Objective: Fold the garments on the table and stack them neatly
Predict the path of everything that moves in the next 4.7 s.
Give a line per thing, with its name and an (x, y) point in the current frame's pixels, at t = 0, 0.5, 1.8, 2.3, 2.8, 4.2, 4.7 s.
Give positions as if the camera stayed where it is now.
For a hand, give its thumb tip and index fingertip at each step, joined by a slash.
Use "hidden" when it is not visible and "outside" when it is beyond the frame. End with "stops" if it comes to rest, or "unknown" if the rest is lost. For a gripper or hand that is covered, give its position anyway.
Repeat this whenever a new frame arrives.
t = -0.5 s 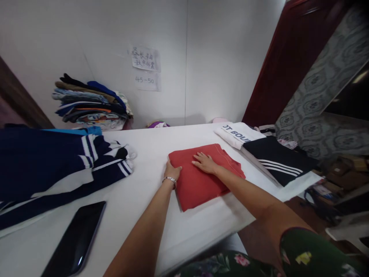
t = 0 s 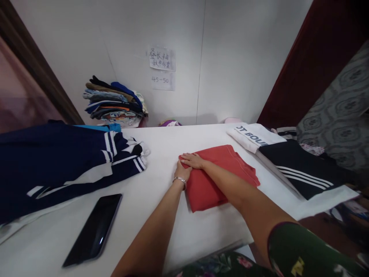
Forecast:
right hand: (181, 161)/(179, 157) (217, 150)/(218, 146) (224, 145)/(227, 149) (237, 161)/(243, 157) (238, 164)/(241, 160) (248, 179)/(247, 171) (251, 178)/(251, 170)

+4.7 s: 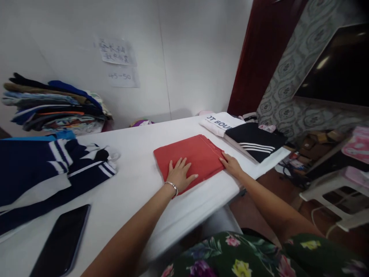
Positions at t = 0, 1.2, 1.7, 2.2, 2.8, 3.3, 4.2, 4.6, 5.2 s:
left hand: (197, 176)/(192, 165) (180, 170)/(175, 160) (181, 171)/(177, 161) (182, 172)/(177, 161) (182, 172)/(177, 161) (182, 172)/(177, 161) (180, 171)/(177, 160) stops
right hand: (221, 158)/(221, 152) (197, 150)/(198, 141) (187, 145)/(188, 141) (162, 150)/(163, 146) (151, 153)/(160, 154) (160, 152)/(162, 148) (184, 145)/(185, 141) (193, 141)/(195, 137) (212, 151)/(212, 145)

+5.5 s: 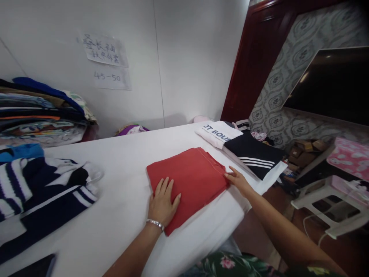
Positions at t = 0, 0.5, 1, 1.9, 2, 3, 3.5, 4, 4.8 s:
folded red garment: (188, 184) (186, 183) (186, 184) (182, 187) (182, 187) (171, 191) stops
left hand: (177, 193)/(172, 181) (160, 181)/(148, 176) (161, 184)/(159, 178) (157, 184)/(157, 179) (157, 184)/(157, 179) (139, 187)/(138, 181) (139, 185)/(129, 177) (149, 185)/(142, 178) (149, 185)/(142, 179)
right hand: (224, 174)/(227, 166) (228, 171)/(225, 171) (223, 175)/(217, 174) (210, 180)/(200, 180) (210, 179)/(199, 180) (204, 185)/(197, 184) (214, 179)/(213, 175) (214, 182)/(214, 169) (170, 166)/(172, 158)

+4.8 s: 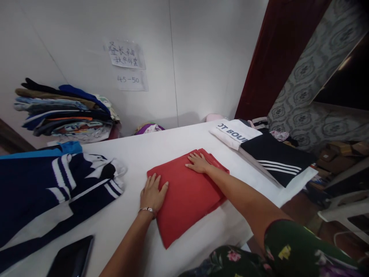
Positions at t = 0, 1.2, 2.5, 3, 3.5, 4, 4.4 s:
folded red garment: (186, 191) (191, 190) (196, 179) stops
left hand: (166, 183)/(160, 176) (164, 179)/(154, 174) (165, 181)/(161, 174) (180, 186)/(177, 176) unknown
right hand: (185, 165)/(187, 157) (208, 159)/(214, 150) (212, 157)/(213, 149) (208, 181)/(206, 170) (228, 189)/(225, 177) (202, 195)/(198, 177) (182, 191)/(180, 175)

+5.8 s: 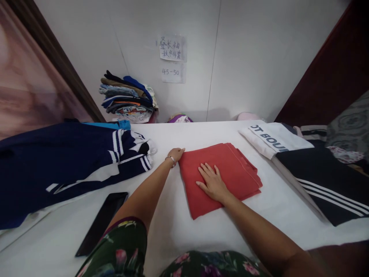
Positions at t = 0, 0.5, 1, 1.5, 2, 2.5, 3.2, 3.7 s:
folded red garment: (219, 176) (219, 176) (219, 176) (219, 176) (219, 179) (224, 174) (219, 180) (216, 168)
left hand: (184, 149)/(183, 154) (188, 147)/(184, 155) (188, 150)/(183, 154) (186, 161)/(179, 160) (195, 167)/(192, 167) (198, 155)/(199, 158) (197, 172)/(197, 170) (178, 168)/(184, 170)

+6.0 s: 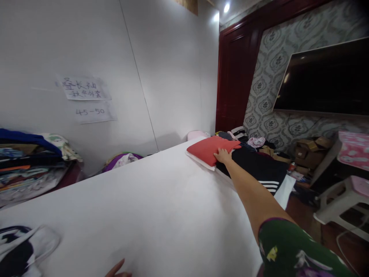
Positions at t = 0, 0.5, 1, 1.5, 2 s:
right hand: (215, 153)/(219, 147) (216, 160)/(217, 160) (187, 211)/(181, 199) outside outside

